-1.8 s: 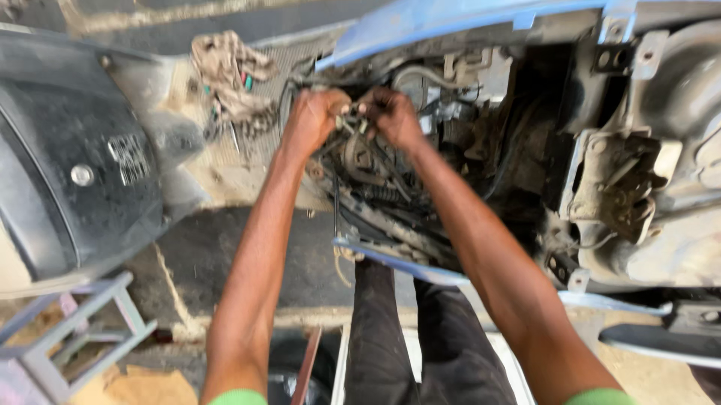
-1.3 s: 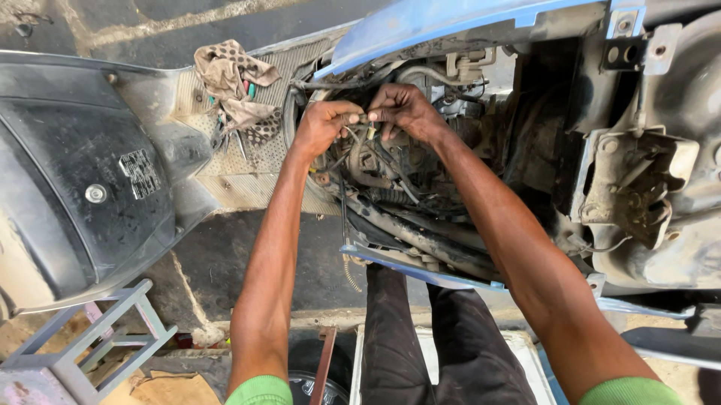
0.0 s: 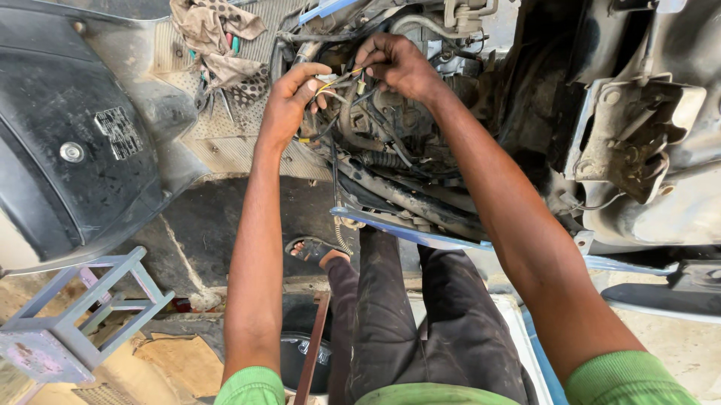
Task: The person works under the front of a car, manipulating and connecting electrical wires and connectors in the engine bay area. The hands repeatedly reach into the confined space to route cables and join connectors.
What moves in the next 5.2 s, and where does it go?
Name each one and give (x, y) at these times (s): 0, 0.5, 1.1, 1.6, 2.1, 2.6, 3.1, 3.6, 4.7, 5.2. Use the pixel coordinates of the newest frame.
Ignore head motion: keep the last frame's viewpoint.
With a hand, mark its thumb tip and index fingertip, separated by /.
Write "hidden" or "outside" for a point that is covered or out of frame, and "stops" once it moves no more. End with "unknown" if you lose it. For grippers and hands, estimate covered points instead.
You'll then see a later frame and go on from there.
wiring harness with connectors: (341, 85) (326, 74) (317, 77) (330, 80) (328, 84) (323, 78) (335, 80) (360, 99) (331, 80) (332, 78)
left hand: (321, 83)/(330, 72) (297, 63)/(299, 65) (284, 55)/(282, 61) (287, 58)/(294, 60) (306, 72)/(303, 72) (300, 49)/(296, 56) (321, 80)/(315, 82) (376, 139)/(369, 134) (315, 77)/(312, 68) (319, 75)/(317, 68)
right hand: (368, 72)/(359, 63) (375, 65)/(349, 51) (359, 70)/(336, 56) (349, 65)/(341, 63) (337, 69)/(338, 70) (346, 69)/(343, 72) (357, 69)/(350, 58) (347, 86)/(342, 80) (349, 67)/(347, 70) (346, 66)/(346, 70)

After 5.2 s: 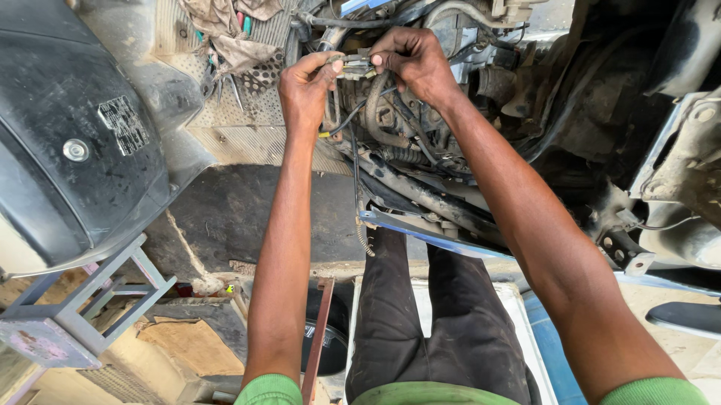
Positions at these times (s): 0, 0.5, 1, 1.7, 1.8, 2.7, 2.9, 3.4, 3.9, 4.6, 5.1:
wiring harness with connectors: (356, 68) (356, 71) (356, 68) (362, 67) (364, 66) (375, 65) (373, 67) (373, 67) (371, 66) (359, 60) (359, 60)
left hand: (341, 64)/(339, 55) (334, 61)/(343, 62) (342, 60)/(344, 56) (351, 65)/(346, 53) (353, 67)/(348, 55) (371, 68)/(372, 91) (364, 63)/(365, 86) (358, 73)/(362, 74) (360, 59)/(368, 69) (325, 32)/(339, 33) (321, 38)/(343, 34)
right hand: (373, 55)/(373, 60) (380, 53)/(372, 57) (376, 54)/(374, 59) (374, 54)/(376, 57) (375, 55)/(376, 59) (393, 78)/(381, 50) (393, 74)/(380, 55) (392, 63)/(386, 25) (389, 65)/(404, 70) (418, 47)/(418, 39) (434, 40)/(434, 36)

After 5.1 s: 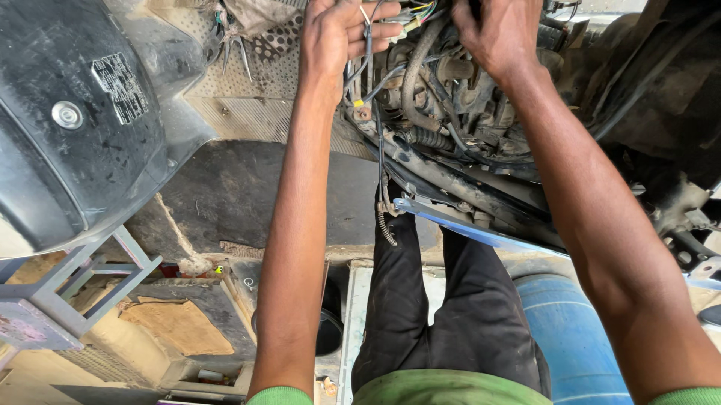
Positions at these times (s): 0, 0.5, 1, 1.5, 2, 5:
wiring harness with connectors: (389, 25) (392, 28) (432, 52) (439, 50) (448, 32) hidden
left hand: outside (352, 1)/(371, 5) (455, 105)/(457, 99) (479, 111)/(482, 98) (476, 109)/(487, 78) unknown

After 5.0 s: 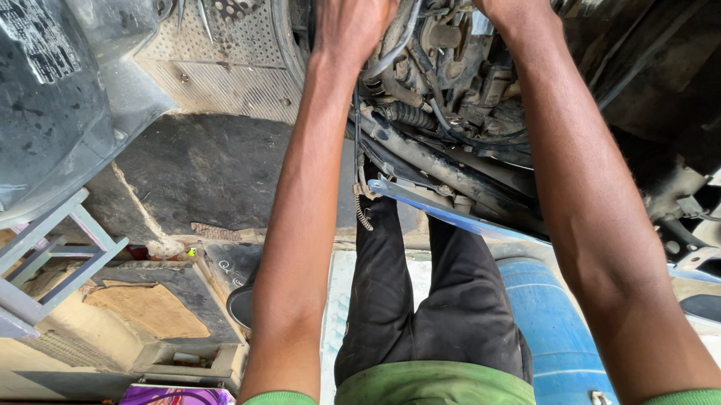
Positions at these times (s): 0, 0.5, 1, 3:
wiring harness with connectors: hidden hidden outside (364, 8)

